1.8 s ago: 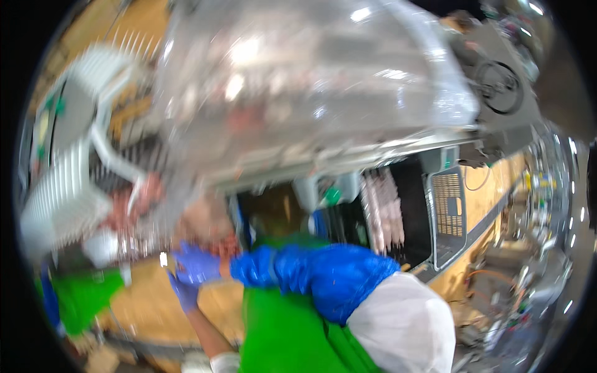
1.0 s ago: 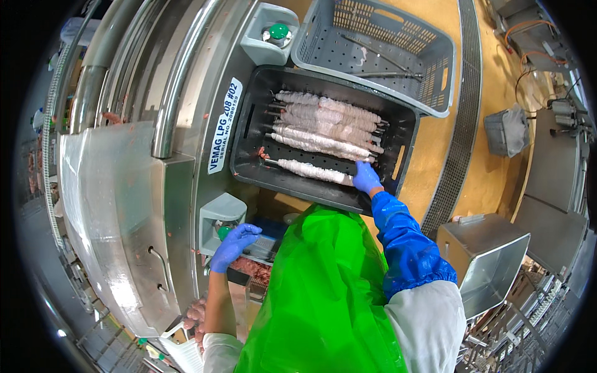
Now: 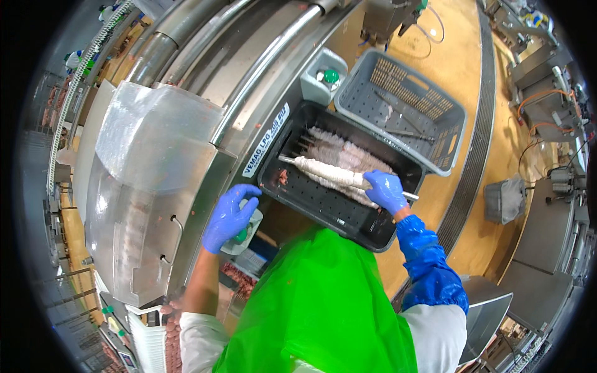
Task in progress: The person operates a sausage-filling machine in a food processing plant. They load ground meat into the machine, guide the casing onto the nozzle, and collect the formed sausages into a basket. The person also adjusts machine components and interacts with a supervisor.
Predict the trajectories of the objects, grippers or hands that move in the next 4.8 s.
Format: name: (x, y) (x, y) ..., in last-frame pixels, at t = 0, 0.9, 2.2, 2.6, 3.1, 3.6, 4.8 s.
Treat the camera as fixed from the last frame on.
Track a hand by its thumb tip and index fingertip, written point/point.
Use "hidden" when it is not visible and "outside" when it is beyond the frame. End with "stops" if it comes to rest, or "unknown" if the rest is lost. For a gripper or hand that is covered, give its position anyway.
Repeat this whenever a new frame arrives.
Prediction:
metal rod with bunched sausage casing: (336, 174) (102, 206) (101, 172) (97, 164) (90, 166) (94, 161) (96, 171)
left hand: (256, 203)/(258, 192) (108, 243)/(93, 234) (104, 219)/(87, 204) (103, 217)/(86, 200) (102, 221)/(87, 200) (100, 219)/(87, 198) (100, 214)/(88, 196)
right hand: (367, 188)/(365, 178) (122, 155)/(99, 151) (122, 113)/(103, 120) (123, 113)/(104, 119) (160, 56)/(150, 51) (137, 104)/(123, 96) (188, 12)/(187, 8)

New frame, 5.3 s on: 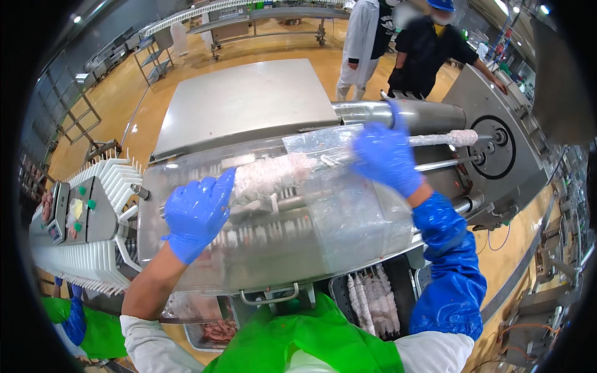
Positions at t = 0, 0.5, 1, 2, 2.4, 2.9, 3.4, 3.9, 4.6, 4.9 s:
metal rod with bunched sausage casing: (269, 173) (275, 168) (279, 171) (395, 303) stops
short bunch of sausage casing: (462, 138) (462, 138) (462, 138) (462, 138) (462, 138) (426, 134) (400, 176) stops
left hand: (220, 196)/(235, 168) (224, 190)/(237, 164) (223, 192)/(235, 161) (442, 148)/(442, 135) (409, 147)/(399, 139) (412, 144)/(403, 139) (305, 232)/(303, 205) (313, 305)/(306, 301) (294, 306)/(290, 302) (295, 305)/(290, 303)
right hand: (361, 153)/(365, 152) (393, 145)/(397, 141) (411, 146)/(413, 142) (372, 300)/(372, 302) (456, 223)/(465, 216) (445, 132)/(446, 129) (367, 205)/(366, 187) (443, 249)/(450, 243) stops

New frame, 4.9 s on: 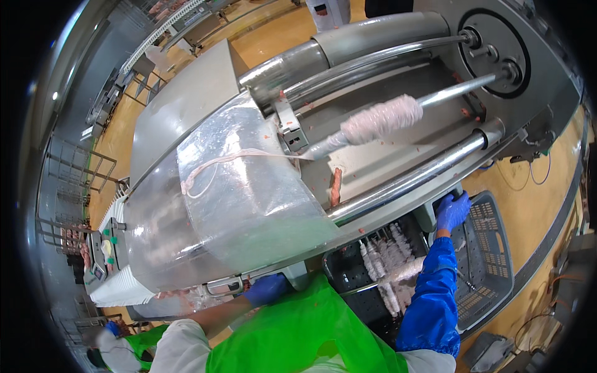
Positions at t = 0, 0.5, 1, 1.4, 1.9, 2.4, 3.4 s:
metal rod with bunched sausage casing: (403, 272) (403, 272) (403, 272) (403, 272) (403, 272) (324, 301) (204, 308)
left hand: (286, 289)/(283, 286) (289, 284)/(288, 287) (288, 287)/(290, 285) (288, 285)/(288, 282) (277, 309)/(278, 296) (281, 322)/(281, 293) (208, 301)/(200, 290)
right hand: (454, 196)/(465, 192) (455, 196)/(466, 192) (456, 195)/(468, 191) (440, 234)/(460, 236) (400, 272)/(395, 272) (282, 297)/(288, 296) (331, 282)/(345, 259)

